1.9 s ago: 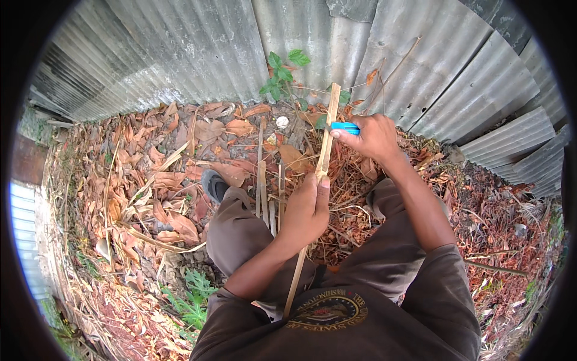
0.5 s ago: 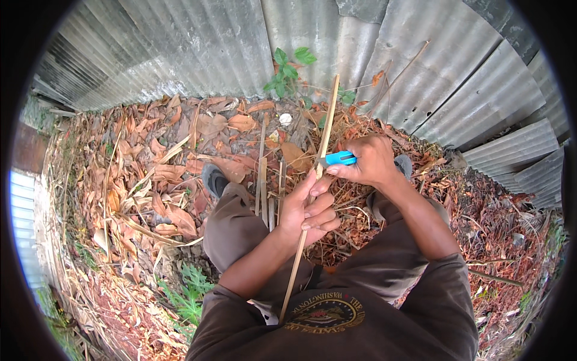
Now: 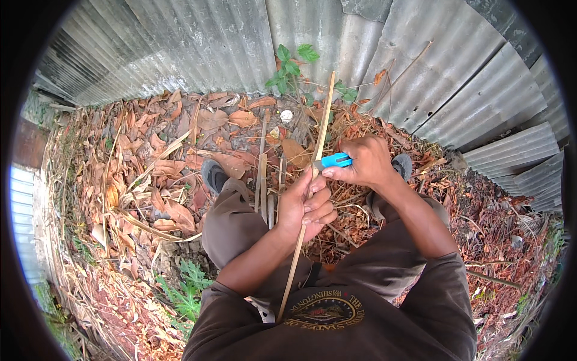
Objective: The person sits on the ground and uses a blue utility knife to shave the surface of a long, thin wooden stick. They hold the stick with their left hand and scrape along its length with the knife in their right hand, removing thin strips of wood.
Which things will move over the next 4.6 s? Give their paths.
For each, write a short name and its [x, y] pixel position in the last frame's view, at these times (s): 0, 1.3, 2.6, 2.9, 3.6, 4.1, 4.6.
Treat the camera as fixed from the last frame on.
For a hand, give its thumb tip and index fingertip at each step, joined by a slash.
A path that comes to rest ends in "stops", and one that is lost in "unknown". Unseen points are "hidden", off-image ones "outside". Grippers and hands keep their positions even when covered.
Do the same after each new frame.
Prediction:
long thin wooden stick: [311, 188] [306, 186] [317, 184] [327, 188] [312, 178] [311, 181] [319, 188]
blue utility knife: [337, 161] [347, 155] [355, 119] [422, 103] [342, 155] [341, 151] [360, 109]
left hand: [305, 166]/[311, 189] [300, 172]/[308, 197] [315, 174]/[319, 199] [325, 181]/[328, 207] [311, 162]/[316, 187] [309, 168]/[315, 193] [327, 178]/[329, 203]
right hand: [323, 175]/[348, 158] [334, 161]/[357, 155] [340, 122]/[364, 121] [408, 90]/[419, 119] [330, 163]/[353, 160] [327, 158]/[350, 153] [351, 102]/[372, 109]

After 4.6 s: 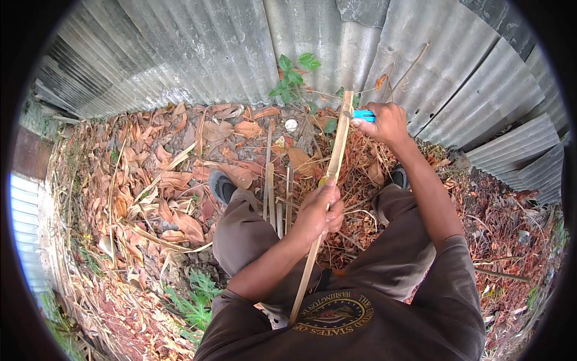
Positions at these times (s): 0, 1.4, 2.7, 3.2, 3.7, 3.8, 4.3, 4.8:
long thin wooden stick: [328, 195] [359, 218] [353, 214] [319, 190] [315, 189] [316, 188] [322, 192] [318, 186]
blue utility knife: [364, 116] [391, 85] [395, 84] [350, 142] [343, 160] [344, 153] [397, 110] [347, 150]
left hand: [335, 185]/[338, 208] [344, 203]/[344, 232] [340, 201]/[341, 232] [316, 180]/[321, 205] [311, 180]/[319, 205] [313, 180]/[320, 205] [322, 184]/[327, 212] [313, 175]/[321, 200]
right hand: [355, 110]/[376, 115] [382, 85]/[395, 109] [387, 81]/[396, 106] [331, 157]/[358, 151] [329, 175]/[355, 157] [332, 162]/[358, 148] [382, 104]/[397, 124] [332, 168]/[357, 154]

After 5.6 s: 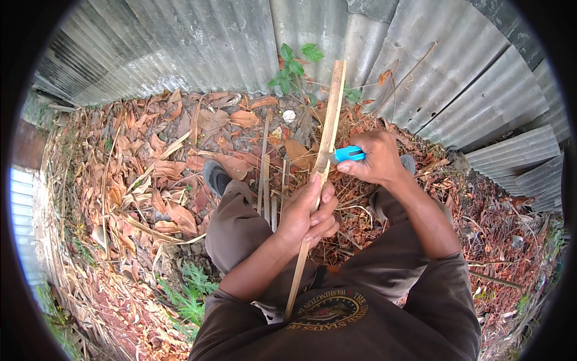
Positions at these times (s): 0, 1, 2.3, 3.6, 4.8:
long thin wooden stick: [320, 179] [321, 189] [322, 195] [308, 195] [309, 196]
blue utility knife: [350, 154] [357, 116] [360, 116] [336, 163] [386, 109]
left hand: [307, 172]/[320, 203] [314, 177]/[319, 209] [318, 189]/[323, 223] [298, 178]/[311, 201] [304, 176]/[315, 201]
right hand: [334, 171]/[360, 156] [340, 125]/[365, 124] [348, 120]/[369, 122] [322, 173]/[347, 162] [371, 105]/[386, 126]

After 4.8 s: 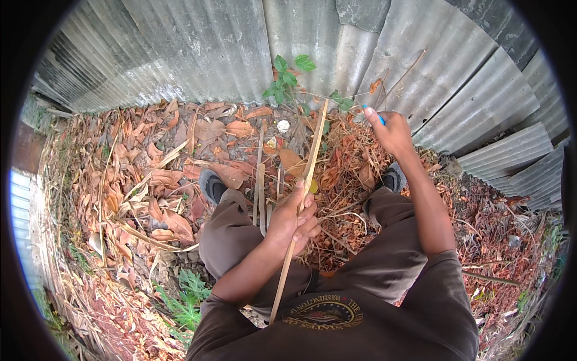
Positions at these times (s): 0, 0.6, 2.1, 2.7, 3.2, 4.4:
blue utility knife: [377, 116] [325, 165] [348, 124] [340, 173] [338, 167] [331, 166]
left hand: [298, 182]/[309, 206] [293, 179]/[304, 201] [310, 182]/[319, 205] [309, 186]/[318, 205] [313, 190]/[316, 208] [309, 197]/[316, 189]
right hand: [362, 114]/[378, 133] [313, 172]/[338, 170] [337, 132]/[357, 132] [330, 182]/[352, 175] [326, 178]/[349, 168] [318, 179]/[344, 168]

